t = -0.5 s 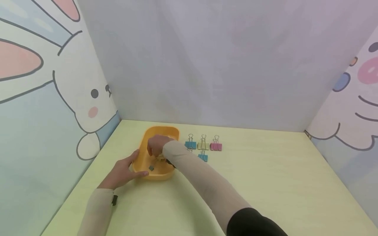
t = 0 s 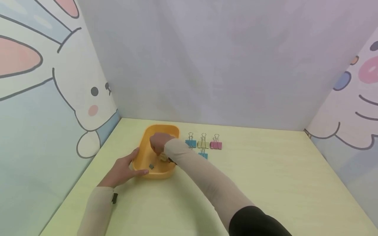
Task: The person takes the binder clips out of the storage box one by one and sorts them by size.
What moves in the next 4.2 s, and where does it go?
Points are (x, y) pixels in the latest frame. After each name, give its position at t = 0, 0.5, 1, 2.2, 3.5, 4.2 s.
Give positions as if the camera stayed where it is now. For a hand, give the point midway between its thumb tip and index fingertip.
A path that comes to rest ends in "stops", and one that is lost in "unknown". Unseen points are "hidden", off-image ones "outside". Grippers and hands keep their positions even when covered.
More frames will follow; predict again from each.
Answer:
medium yellow binder clip: (164, 157) (164, 157) (169, 148) (202, 144) (215, 155) (216, 156)
right hand: (156, 157) (159, 151) (166, 140) (198, 138) (216, 149) (215, 146)

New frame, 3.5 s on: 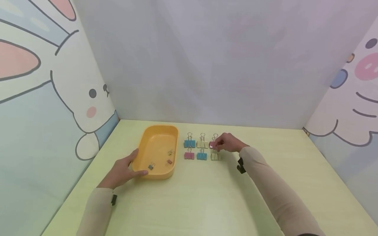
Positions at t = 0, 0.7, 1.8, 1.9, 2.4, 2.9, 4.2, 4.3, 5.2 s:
small pink binder clip: (169, 162) (169, 162) (169, 162) (169, 162) hidden hidden (166, 160) (166, 159) (189, 163)
right hand: (215, 150) (215, 146) (177, 147) (171, 151) (164, 164) (165, 162) (162, 160) (162, 158) (186, 163)

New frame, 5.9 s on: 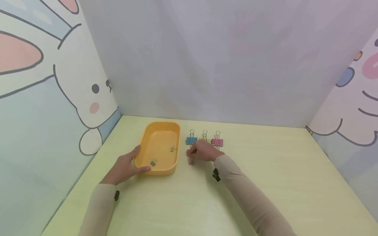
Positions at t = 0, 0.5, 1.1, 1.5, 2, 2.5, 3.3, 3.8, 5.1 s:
small yellow binder clip: (172, 149) (172, 149) (172, 149) (172, 149) hidden hidden (177, 146) (188, 147) (201, 163)
right hand: (188, 159) (182, 145) (170, 144) (169, 146) (169, 144) (168, 146) (174, 144) (188, 145) (201, 160)

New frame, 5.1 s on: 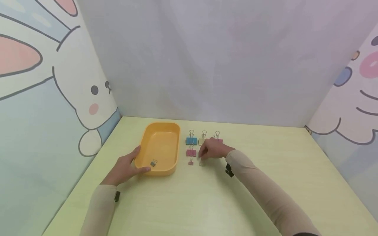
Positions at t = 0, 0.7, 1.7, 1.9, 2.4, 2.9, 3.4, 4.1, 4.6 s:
small blue binder clip: (153, 164) (153, 164) (153, 164) (153, 164) (155, 165) (156, 159) (167, 150) (196, 144) (210, 161)
right hand: (200, 160) (184, 150) (154, 161) (153, 161) (153, 164) (154, 157) (165, 148) (194, 143) (210, 159)

